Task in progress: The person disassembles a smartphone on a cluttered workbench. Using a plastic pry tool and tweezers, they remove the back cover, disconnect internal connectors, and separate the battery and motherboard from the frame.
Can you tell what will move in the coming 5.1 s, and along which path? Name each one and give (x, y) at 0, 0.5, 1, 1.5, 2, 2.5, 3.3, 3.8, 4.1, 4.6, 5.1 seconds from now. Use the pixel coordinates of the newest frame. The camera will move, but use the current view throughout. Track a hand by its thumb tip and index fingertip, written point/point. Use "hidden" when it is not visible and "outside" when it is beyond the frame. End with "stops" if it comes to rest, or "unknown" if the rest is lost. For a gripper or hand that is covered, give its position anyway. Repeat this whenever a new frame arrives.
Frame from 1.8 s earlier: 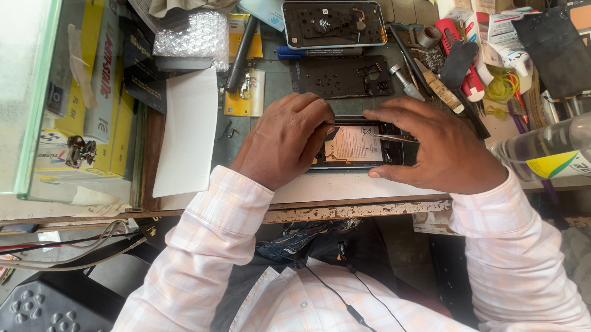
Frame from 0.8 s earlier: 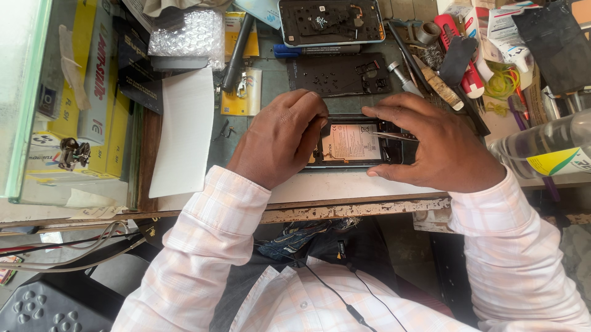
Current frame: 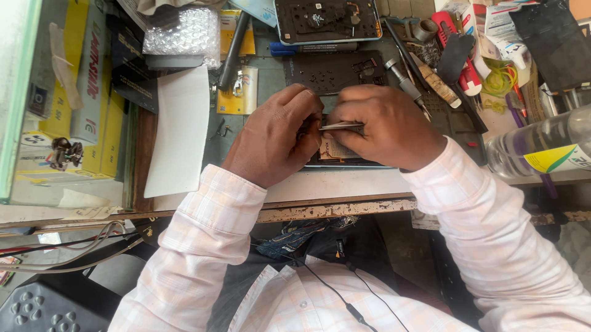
metal tweezers: (349, 125) (344, 131) (348, 133) (346, 134) (357, 132) (354, 138) (329, 150) (329, 146) (334, 141) (332, 143) (331, 146)
left hand: (312, 130)/(311, 118) (311, 126)/(309, 117) (308, 138)/(309, 124) (304, 139)/(309, 125) (307, 139)/(313, 122) (312, 131)/(312, 120) stops
right hand: (335, 136)/(338, 125) (335, 128)/(337, 120) (336, 132)/(337, 122) (339, 135)/(335, 120) (338, 137)/(334, 123) (360, 143)/(353, 131) (344, 152)/(333, 140) stops

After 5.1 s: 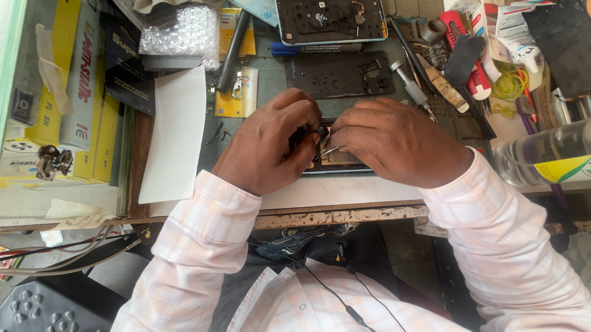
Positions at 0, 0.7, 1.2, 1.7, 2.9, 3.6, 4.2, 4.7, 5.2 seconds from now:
light blue phone midframe: (332, 148) (331, 149) (331, 150) (335, 147) (357, 135) (355, 134) (359, 130) (363, 116) (343, 101)
metal tweezers: (332, 150) (341, 149) (347, 147) (362, 145) (412, 139) (409, 138) (415, 137) (437, 127) (445, 131)
left hand: (310, 139)/(311, 129) (307, 141)/(309, 129) (308, 139)/(308, 132) (309, 140)/(310, 129) (316, 126)/(312, 117) (315, 119)/(307, 116) (315, 121)/(310, 113) (312, 140)/(297, 46) (282, 94)/(298, 89)
right hand: (344, 153)/(335, 142) (347, 159)/(337, 145) (344, 160)/(337, 144) (358, 154)/(355, 140) (377, 176)/(373, 96) (374, 172)/(370, 95) (378, 171)/(376, 86) (400, 159)/(398, 79) (436, 79)/(394, 117)

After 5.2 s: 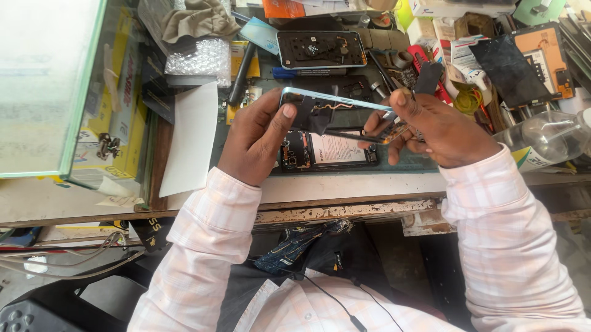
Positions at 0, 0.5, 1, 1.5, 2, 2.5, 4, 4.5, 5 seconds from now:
light blue phone midframe: (336, 115) (330, 108) (325, 104) (325, 104) (323, 105) (323, 118) (333, 83) (326, 90) (322, 90)
metal tweezers: (413, 136) (431, 96) (349, 124) (347, 115) (362, 115) (354, 124) (406, 52) (386, 55) (375, 56)
left hand: (293, 108)/(302, 107) (272, 94)/(293, 94) (275, 94)/(291, 98) (277, 95)/(293, 96) (275, 95)/(292, 97) (271, 93)/(291, 99) (259, 83)/(256, 63) (267, 86)/(263, 67) (273, 87)/(270, 71)
right hand: (400, 97)/(375, 131) (405, 87)/(389, 100) (315, 117)/(323, 113) (312, 114)/(319, 111) (334, 102)/(337, 93) (331, 115)/(332, 96) (379, 62)/(377, 61) (362, 70)/(361, 68) (357, 71)/(356, 67)

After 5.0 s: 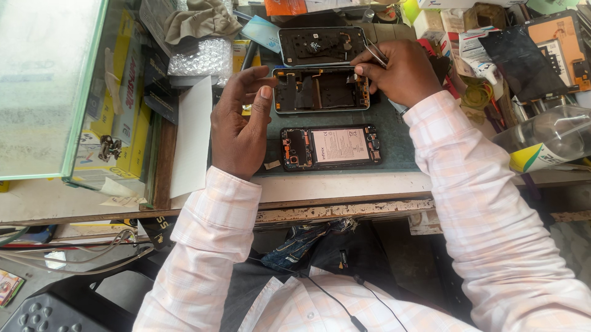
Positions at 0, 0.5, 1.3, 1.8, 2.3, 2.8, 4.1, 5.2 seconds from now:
opened smartphone with exposed battery: (331, 147) (331, 147) (331, 147) (331, 147) (331, 149) (335, 151) (330, 162) (327, 178)
metal tweezers: (375, 53) (385, 64) (412, 134) (421, 138) (429, 150) stops
left hand: (269, 87)/(267, 71) (285, 97)/(284, 88) (302, 121)/(298, 112) (282, 98)/(289, 97) (276, 97)/(283, 92) (308, 123)/(297, 111) (316, 126)/(305, 95) (323, 183)/(270, 125)
right hand: (358, 70)/(356, 65) (364, 72)/(367, 59) (407, 142)/(406, 127) (388, 149)/(393, 123) (356, 172)/(358, 121) (356, 178)/(358, 124) (364, 193)/(358, 160) (380, 221)/(370, 174)

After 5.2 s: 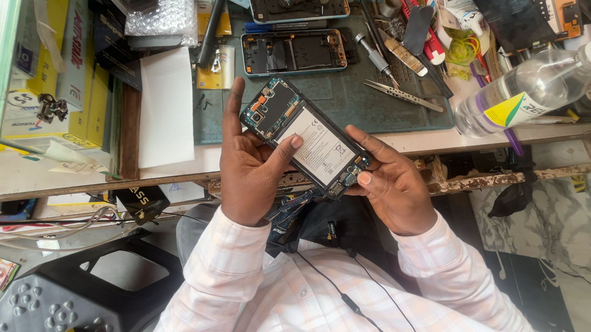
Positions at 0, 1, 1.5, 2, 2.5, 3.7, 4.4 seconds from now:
opened smartphone with exposed battery: (307, 137) (292, 129) (271, 111) (272, 85) (272, 85) (299, 103) (290, 100)
metal tweezers: (404, 96) (404, 96) (403, 92) (409, 78) (406, 115) (344, 66) (398, 86)
left hand: (298, 139)/(237, 79) (306, 144)/(300, 115) (294, 120)/(297, 90) (294, 94)/(293, 73) (293, 94)/(292, 74) (314, 122)/(311, 98) (309, 113)/(308, 91)
right hand: (362, 176)/(351, 130) (351, 163)/(340, 124) (394, 104)/(400, 80) (410, 84)/(431, 61) (393, 103)/(393, 85) (318, 81)/(324, 69) (370, 75)/(350, 65)

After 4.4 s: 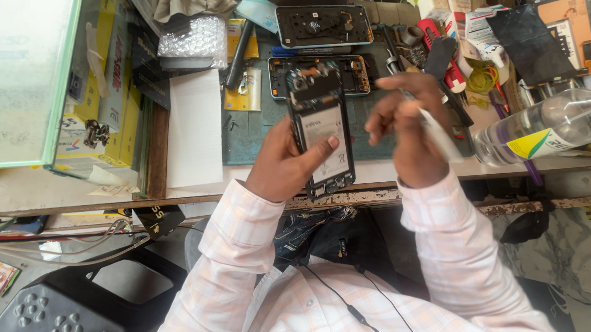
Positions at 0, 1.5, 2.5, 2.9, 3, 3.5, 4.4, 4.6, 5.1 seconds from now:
opened smartphone with exposed battery: (320, 131) (306, 122) (300, 122) (296, 119) (297, 121) stops
metal tweezers: (434, 129) (413, 184) (404, 187) (394, 187) (395, 187) (398, 168) (400, 163) (411, 178) (398, 191)
left hand: (335, 141)/(334, 118) (318, 129)/(320, 108) (312, 129)/(314, 105) (306, 124)/(310, 101) (308, 124)/(311, 102) (311, 127)/(315, 106) (313, 126)/(311, 106) (310, 126)/(311, 104) (312, 129)/(314, 108)
right hand: (401, 111)/(379, 98) (373, 180)/(369, 171) (365, 183)/(363, 171) (358, 183)/(359, 169) (359, 183)/(361, 169) (356, 169)/(363, 151) (378, 158)/(365, 141) (395, 176)/(387, 151) (368, 186)/(373, 175)

